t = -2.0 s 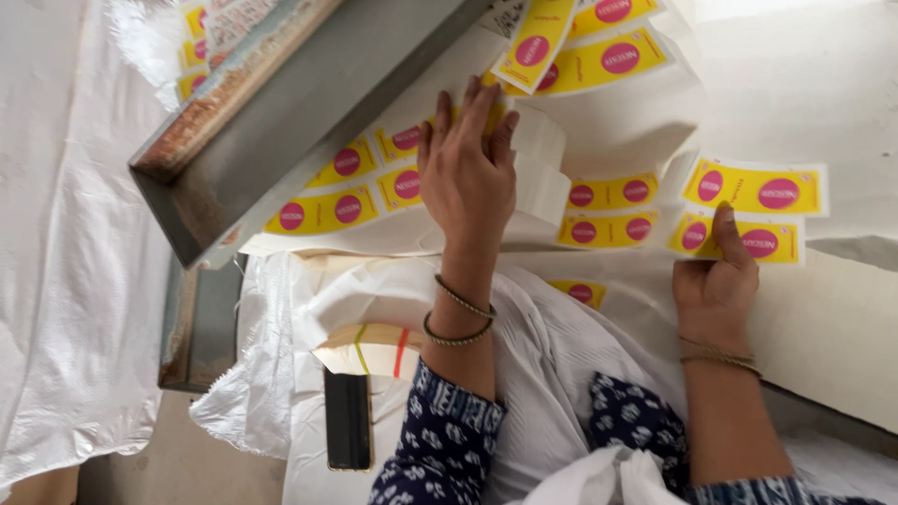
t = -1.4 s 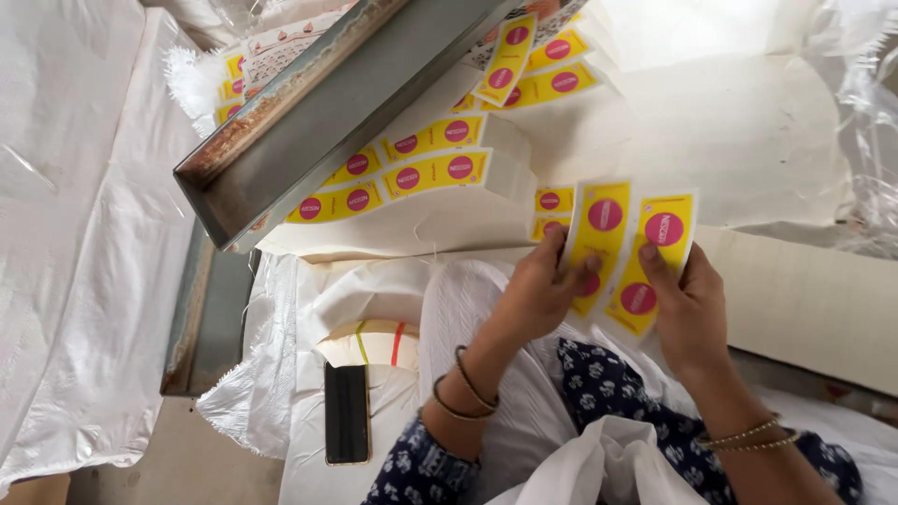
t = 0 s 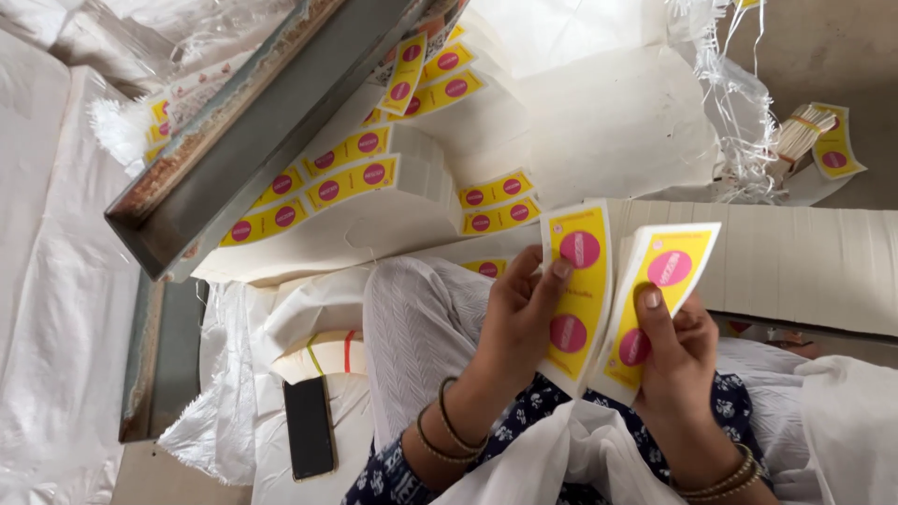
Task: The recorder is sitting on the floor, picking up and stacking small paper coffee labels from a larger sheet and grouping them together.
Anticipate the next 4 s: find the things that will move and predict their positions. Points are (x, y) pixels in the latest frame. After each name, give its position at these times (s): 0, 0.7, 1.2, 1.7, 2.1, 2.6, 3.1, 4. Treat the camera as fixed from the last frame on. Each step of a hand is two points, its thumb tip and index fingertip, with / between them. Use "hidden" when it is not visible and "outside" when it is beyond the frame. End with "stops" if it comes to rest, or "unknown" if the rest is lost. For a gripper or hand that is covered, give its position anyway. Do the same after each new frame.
thin stack of yellow coffee labels: (615, 300) (584, 279) (404, 331) (417, 332) (414, 324) (439, 325) (408, 323) (401, 325)
left hand: (568, 262)/(574, 256) (561, 272)/(541, 224) (390, 385)/(351, 325) (345, 387)/(360, 316) (386, 313)/(366, 276) (387, 306)/(385, 282) (320, 316)/(342, 279) (324, 360)/(302, 297)
right hand: (650, 291)/(638, 280) (598, 286)/(584, 263) (414, 344)/(394, 315) (415, 344)/(405, 311) (416, 345)/(405, 312) (493, 280)/(448, 266) (411, 332)/(402, 295) (398, 341)/(399, 310)

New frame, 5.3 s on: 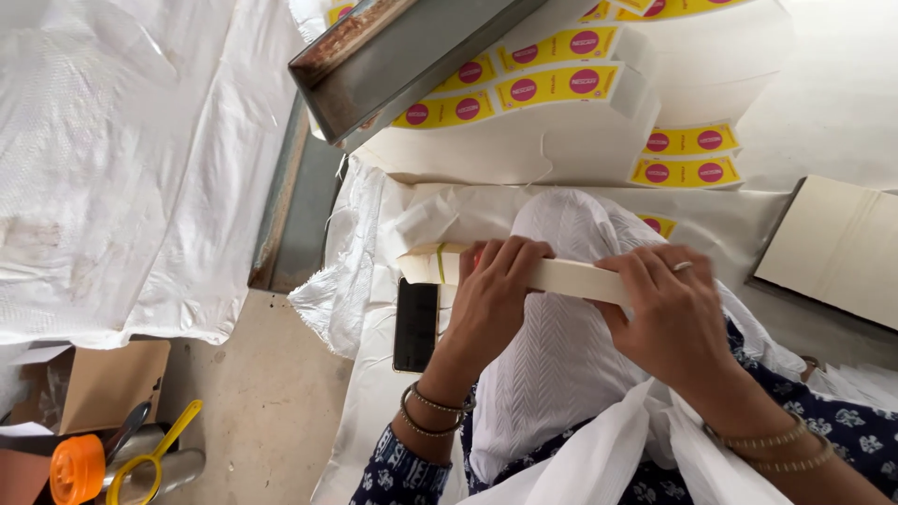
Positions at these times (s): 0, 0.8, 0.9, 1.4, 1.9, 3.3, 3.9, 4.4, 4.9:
thin stack of yellow coffee labels: (572, 279) (552, 264) (555, 268) outside outside hidden hidden hidden hidden
left hand: (536, 278)/(547, 253) (498, 266)/(490, 215) (516, 269)/(502, 228) (762, 206)/(771, 130) outside (538, 395)/(575, 369) unknown
right hand: (595, 296)/(606, 267) (552, 281)/(568, 246) (553, 283)/(569, 250) outside outside unknown

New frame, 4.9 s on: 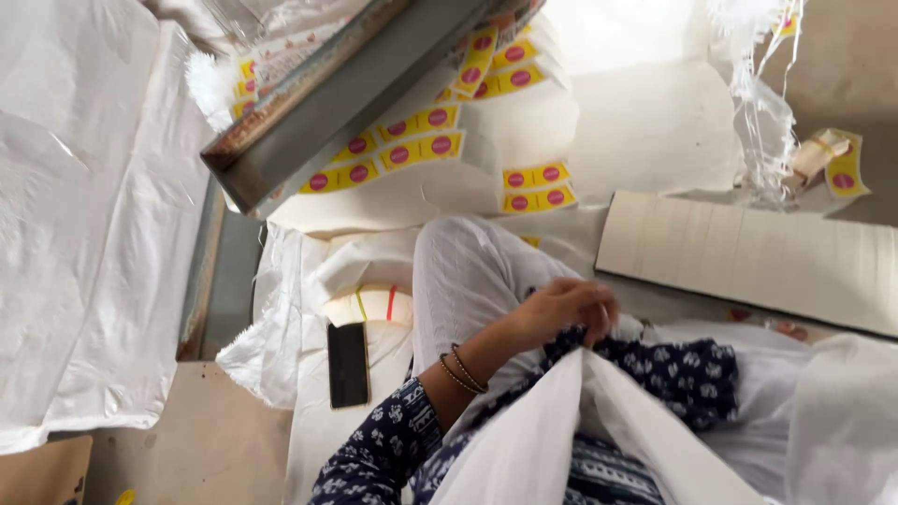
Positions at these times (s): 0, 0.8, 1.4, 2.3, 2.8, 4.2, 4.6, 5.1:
thick stack of yellow coffee labels: (536, 188) (536, 188) (535, 184) (533, 194) (521, 184) (515, 174) stops
left hand: (608, 298)/(608, 329) (566, 198)/(560, 202) (557, 179)/(566, 156) (496, 158)/(507, 134) (451, 132)/(448, 102) (444, 130)/(443, 98) stops
right hand: (741, 323)/(721, 301) (681, 259)/(675, 248) (540, 200)/(547, 213) (539, 177)/(555, 198) (522, 175)/(545, 180) (514, 183)/(535, 172) stops

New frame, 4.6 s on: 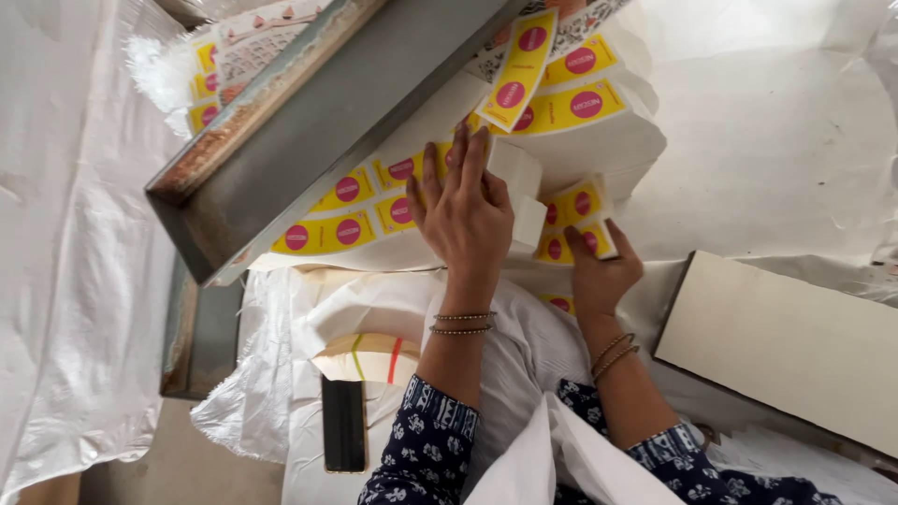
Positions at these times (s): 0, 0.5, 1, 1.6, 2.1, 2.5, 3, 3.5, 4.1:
thick stack of yellow coffee labels: (575, 223) (581, 229) (580, 227) (595, 224) (587, 222) (591, 227) (597, 230) (603, 234) (601, 236)
right hand: (574, 231)/(604, 217) (575, 235)/(601, 219) (581, 236)/(607, 220) (598, 229)/(617, 217) (590, 228)/(616, 212) (636, 196)/(629, 202) (601, 225)/(611, 215) (614, 227)/(614, 217) (628, 231)/(623, 220)

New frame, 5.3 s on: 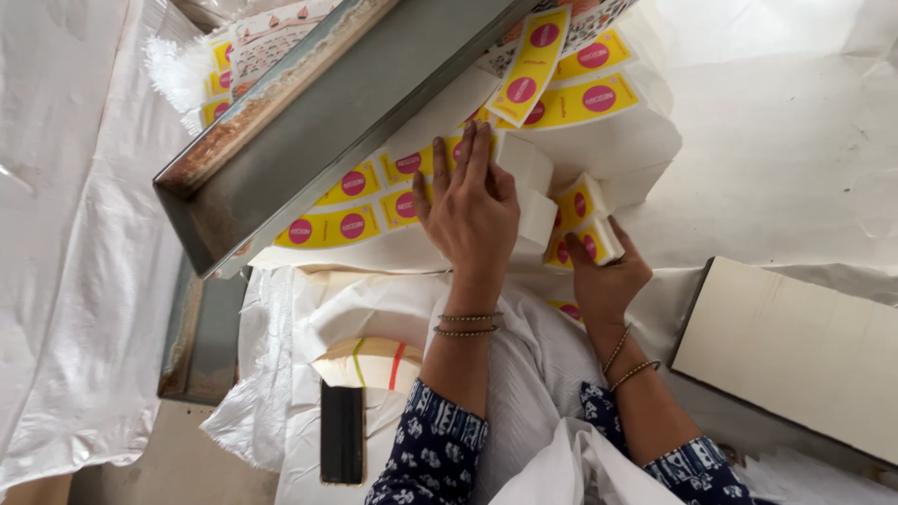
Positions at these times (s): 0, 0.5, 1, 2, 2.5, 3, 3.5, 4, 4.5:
thick stack of yellow coffee labels: (582, 224) (625, 233) (613, 353) (519, 430) (517, 440) (510, 435) (511, 451) outside outside
left hand: (491, 164)/(479, 121) (490, 164)/(479, 122) (585, 388)/(559, 312) (487, 446)/(462, 392) (490, 424)/(486, 388) (494, 441)/(490, 389) (492, 432)/(486, 395) outside/(466, 459) outside/(503, 477)
right hand: (573, 236)/(604, 214) (618, 241)/(647, 226) (604, 387)/(619, 316) (536, 423)/(561, 390) (530, 419)/(545, 391) (539, 440)/(548, 390) (523, 431)/(546, 386) outside/(578, 471) (546, 500)/(561, 445)

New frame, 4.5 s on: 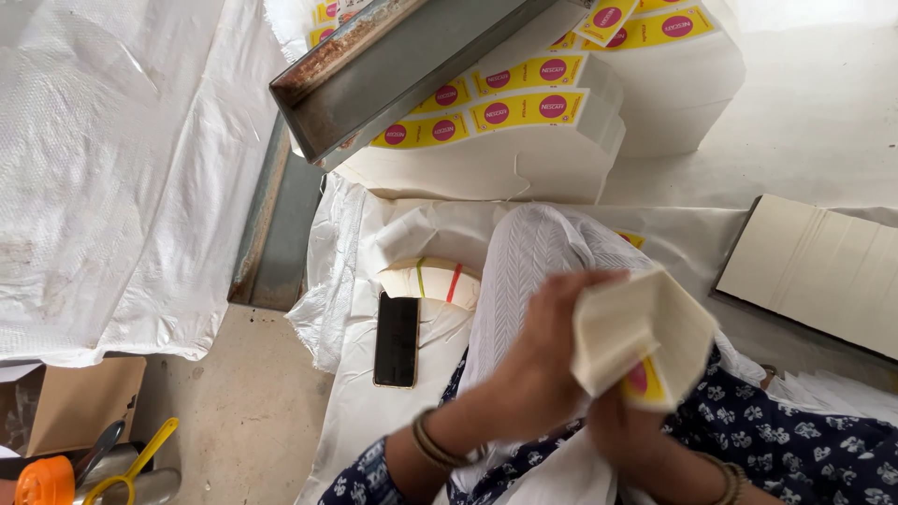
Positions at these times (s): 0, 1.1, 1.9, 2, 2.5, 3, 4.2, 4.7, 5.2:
thick stack of yellow coffee labels: (641, 341) (590, 301) (587, 333) (584, 327) (597, 346) (597, 343) (524, 296) (531, 300) (561, 300)
left hand: (612, 363)/(595, 278) (576, 303)/(571, 275) (549, 293)/(572, 284) (547, 299)/(562, 287) (550, 323)/(564, 301) (526, 318)/(536, 299) (432, 304)/(435, 252) (423, 298)/(461, 256) (571, 317)/(526, 243)
right hand: (603, 357)/(617, 317) (594, 322)/(615, 289) (614, 329)/(603, 304) (609, 329)/(601, 304) (625, 350)/(613, 318) (643, 334)/(629, 313) (531, 330)/(526, 264) (533, 329)/(537, 267) (601, 315)/(616, 221)

